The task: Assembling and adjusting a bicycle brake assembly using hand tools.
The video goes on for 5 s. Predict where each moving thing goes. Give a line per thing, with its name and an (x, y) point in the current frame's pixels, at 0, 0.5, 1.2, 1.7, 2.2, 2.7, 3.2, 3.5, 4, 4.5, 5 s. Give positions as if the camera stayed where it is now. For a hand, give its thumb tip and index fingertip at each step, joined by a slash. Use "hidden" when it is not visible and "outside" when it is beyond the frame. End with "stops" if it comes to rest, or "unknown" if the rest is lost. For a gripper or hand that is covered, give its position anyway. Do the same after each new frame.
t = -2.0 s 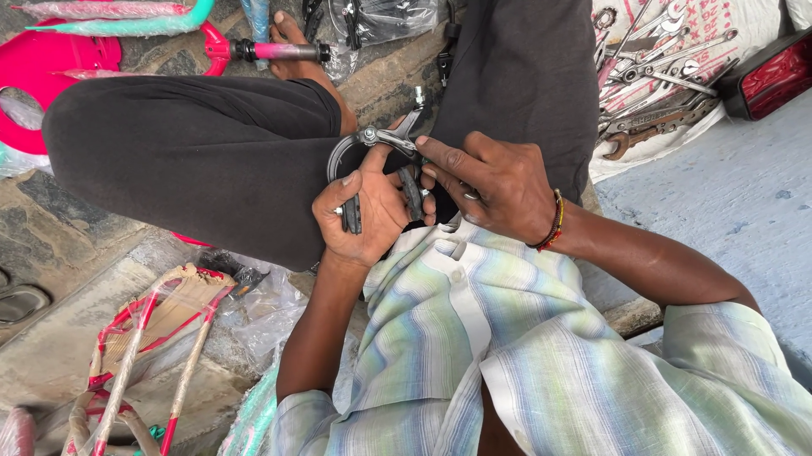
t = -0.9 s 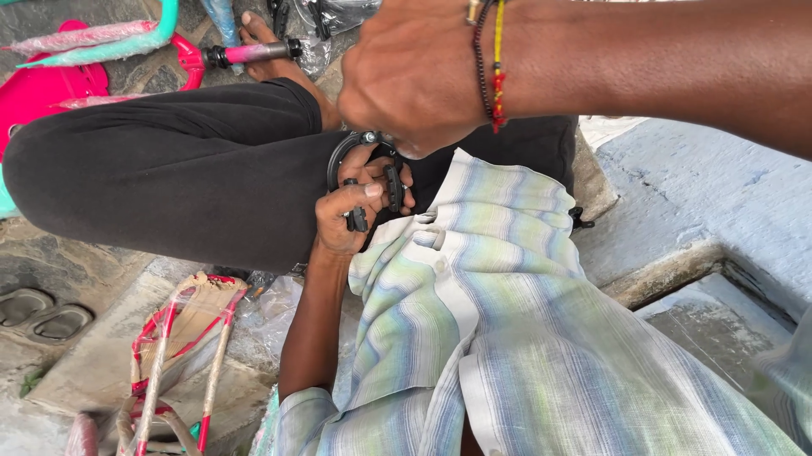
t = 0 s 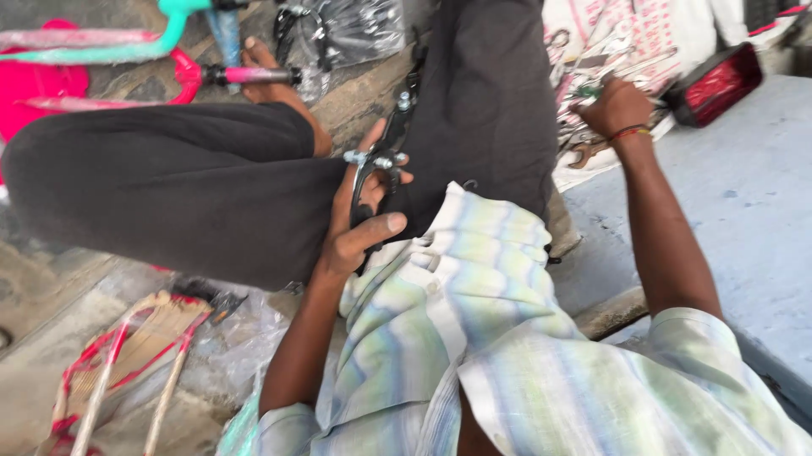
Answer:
black bicycle brake caliper: (377, 167) (393, 112) (446, 149) (447, 150) (458, 152) (464, 152) (460, 147) (465, 146) (468, 146) (432, 122) (446, 129)
small silver open-ended wrench: (535, 98) (564, 117) (546, 115) (540, 94) (524, 93) (533, 92) (559, 80) (529, 92) (530, 94) (549, 84) (474, 88)
green-handled screwdriver: (587, 91) hidden hidden hidden hidden hidden hidden hidden hidden (566, 138) hidden
left hand: (390, 225)/(377, 133) (405, 157)/(405, 68) (447, 194)/(457, 105) (456, 202)/(462, 109) (465, 199)/(467, 112) (470, 198)/(471, 113) (469, 197)/(470, 109) (470, 196)/(471, 108) (471, 198)/(473, 109) (446, 169)/(450, 96) (454, 170)/(466, 116)
right hand: (577, 104)/(603, 93) (586, 136)/(551, 104) (523, 104)/(511, 82) (512, 88)/(521, 90) (503, 82)/(528, 89) (513, 84)/(541, 100) (517, 80)/(546, 97) (505, 80)/(535, 93) (521, 91)/(533, 82) (549, 102)/(545, 83) (466, 111)/(452, 75)

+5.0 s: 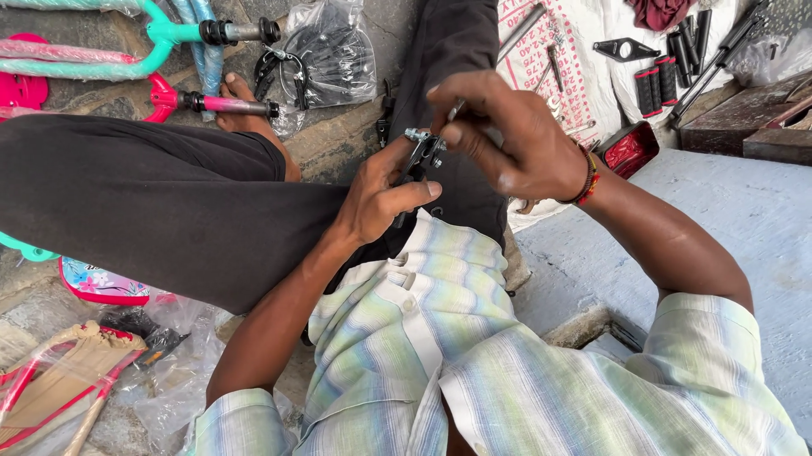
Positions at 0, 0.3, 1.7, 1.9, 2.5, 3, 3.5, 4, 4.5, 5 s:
black bicycle brake caliper: (421, 155) (425, 161) (426, 158) (428, 160) (435, 182) (434, 163) (444, 193) (450, 165) (437, 232) (354, 176)
small silver open-ended wrench: (454, 114) hidden (457, 163) (460, 167) (467, 175) (455, 175) (465, 200) (486, 211) (508, 223) hidden
left hand: (428, 189)/(437, 147) (433, 200)/(432, 142) (438, 217)/(430, 124) (443, 215)/(429, 129) (447, 255)/(447, 140) (445, 231)/(441, 130) (443, 248)/(451, 153) (446, 208)/(446, 173) (403, 219)/(420, 263) (336, 164)/(357, 191)
right hand: (446, 133)/(437, 101) (465, 130)/(469, 112) (491, 155)/(468, 140) (478, 170)/(458, 145) (486, 186)/(474, 178) (488, 171)/(474, 149) (477, 185)/(472, 181) (492, 131)/(451, 156) (476, 208)/(453, 212) (557, 87)/(549, 75)

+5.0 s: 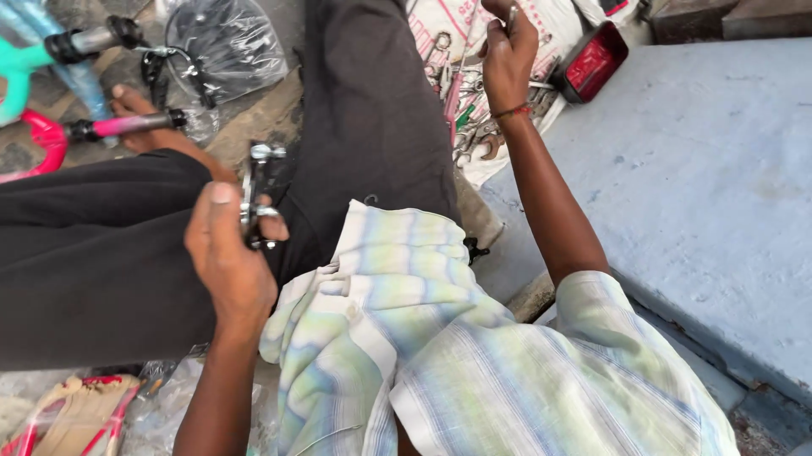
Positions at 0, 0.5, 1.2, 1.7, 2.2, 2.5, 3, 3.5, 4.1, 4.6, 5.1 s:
black bicycle brake caliper: (255, 196) (251, 203) (261, 199) (269, 197) (271, 199) (258, 200) (260, 182) (262, 186) (189, 152) (257, 147) (273, 165)
small silver open-ended wrench: hidden hidden (343, 246) (305, 232) (330, 242) (447, 67) (354, 158) (284, 187) (254, 183) (303, 136) (295, 154)
green-handled screwdriver: (464, 117) (401, 161) (307, 228) (291, 224) (309, 230) (441, 56) hidden hidden hidden hidden hidden
left hand: (226, 189)/(266, 209) (204, 195)/(250, 204) (224, 207)/(269, 216) (241, 207)/(274, 225) (237, 202)/(275, 215) (220, 204)/(262, 220) (234, 187)/(256, 222) (237, 189)/(262, 221) (170, 154)/(206, 157) (239, 154)/(271, 166) (250, 167)/(269, 181)
right hand: (492, 24)/(482, 11) (480, 105)/(491, 110) (350, 245)/(308, 216) (321, 238)/(320, 229) (318, 245)/(304, 220) (434, 98)/(438, 96) (391, 161)/(346, 145) (303, 181)/(299, 161) (328, 231)/(279, 222) (303, 136)/(285, 113) (347, 157)/(304, 148)

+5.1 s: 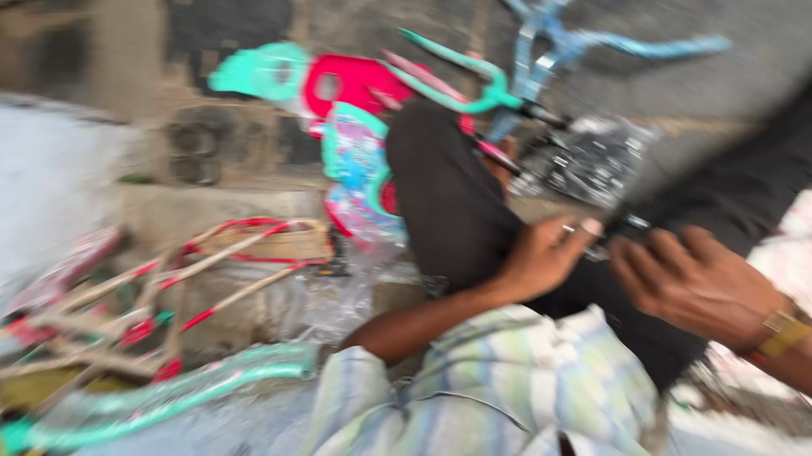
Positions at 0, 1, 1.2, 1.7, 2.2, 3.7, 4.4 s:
black bicycle brake caliper: (603, 236) (610, 241) (612, 236) (572, 236) (586, 228) (597, 256) (599, 255)
small silver open-ended wrench: (625, 243) (609, 256) (624, 251) (626, 209) (707, 242) (620, 272) (633, 276)
left hand: (593, 224)/(581, 240) (601, 230)/(577, 253) (597, 228)/(581, 249) (583, 248)/(592, 197) (585, 261)/(606, 218) (591, 288)/(616, 225) (598, 307)/(622, 236)
right hand: (647, 276)/(626, 244) (639, 268)/(628, 247) (661, 256)/(662, 241) (629, 219)/(604, 223) (690, 239)/(661, 252) (630, 281)/(604, 281) (625, 284)/(640, 273)

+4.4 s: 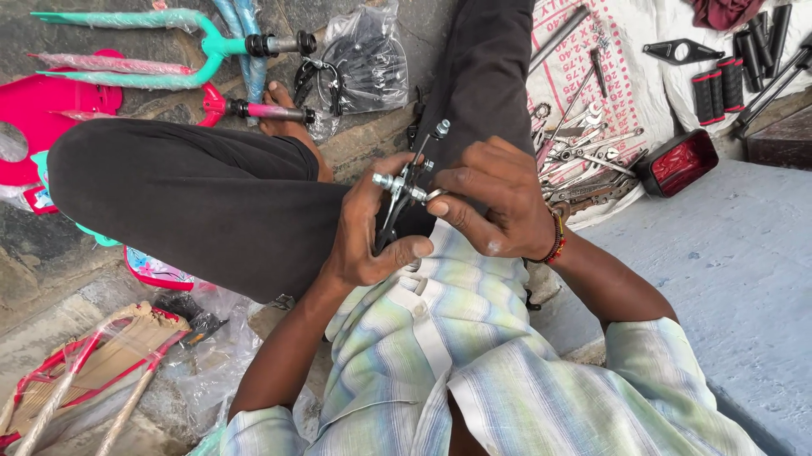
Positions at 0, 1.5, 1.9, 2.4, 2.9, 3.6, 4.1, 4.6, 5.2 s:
black bicycle brake caliper: (401, 190) (399, 196) (395, 205) (393, 187) (378, 166) (375, 184) (389, 193) (390, 235) (380, 228)
small silver open-ended wrench: (436, 195) hidden (442, 170) (446, 154) (476, 123) (395, 172) (414, 199) (395, 220) (433, 170)
left hand: (426, 243)/(412, 157) (431, 258)/(411, 155) (423, 269)/(414, 163) (422, 258)/(416, 157) (361, 202)/(371, 140) (354, 152)/(392, 139) (422, 223)/(401, 167) (427, 249)/(417, 230) (406, 241)/(397, 206)
right hand: (434, 208)/(441, 186) (443, 195)/(426, 231) (458, 173)/(446, 152) (453, 170)/(439, 143) (448, 144)/(423, 136) (407, 180)/(389, 179) (424, 205)/(413, 202) (422, 230)/(412, 207) (454, 199)/(444, 181)

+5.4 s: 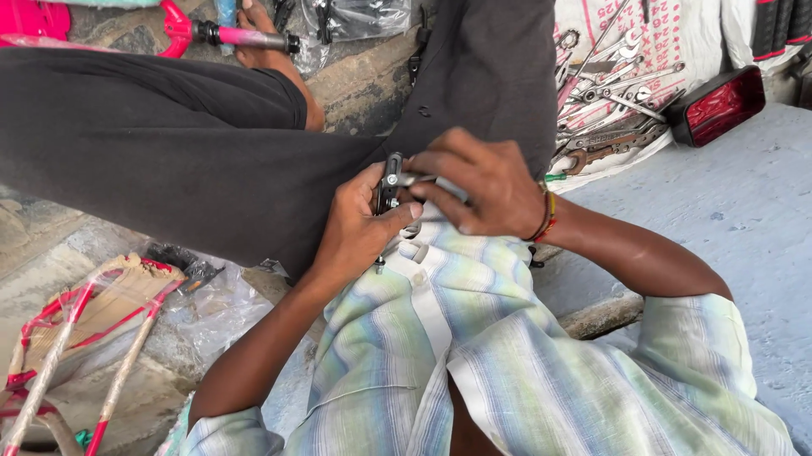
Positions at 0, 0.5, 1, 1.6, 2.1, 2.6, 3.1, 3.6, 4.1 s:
black bicycle brake caliper: (390, 194) (399, 198) (394, 204) (398, 212) (397, 216) (400, 221) (396, 219) (404, 221) (404, 216)
small silver open-ended wrench: (421, 179) (413, 165) (420, 173) (412, 192) (402, 185) (421, 178) (420, 186) (425, 192) (443, 190)
left hand: (419, 211)/(413, 187) (425, 214)/(413, 178) (359, 159)/(400, 170) (360, 159)/(411, 183) (363, 163)/(409, 192) (369, 167)/(416, 180) (370, 171)/(415, 181) (383, 171)/(423, 183) (381, 169)/(425, 182)
right hand: (418, 179)/(419, 156) (420, 186)/(394, 160) (403, 194)/(417, 172) (445, 234)/(433, 207) (414, 194)/(405, 179) (441, 171)/(425, 161) (453, 199)/(429, 176) (457, 190)/(425, 170) (473, 192)/(460, 185)

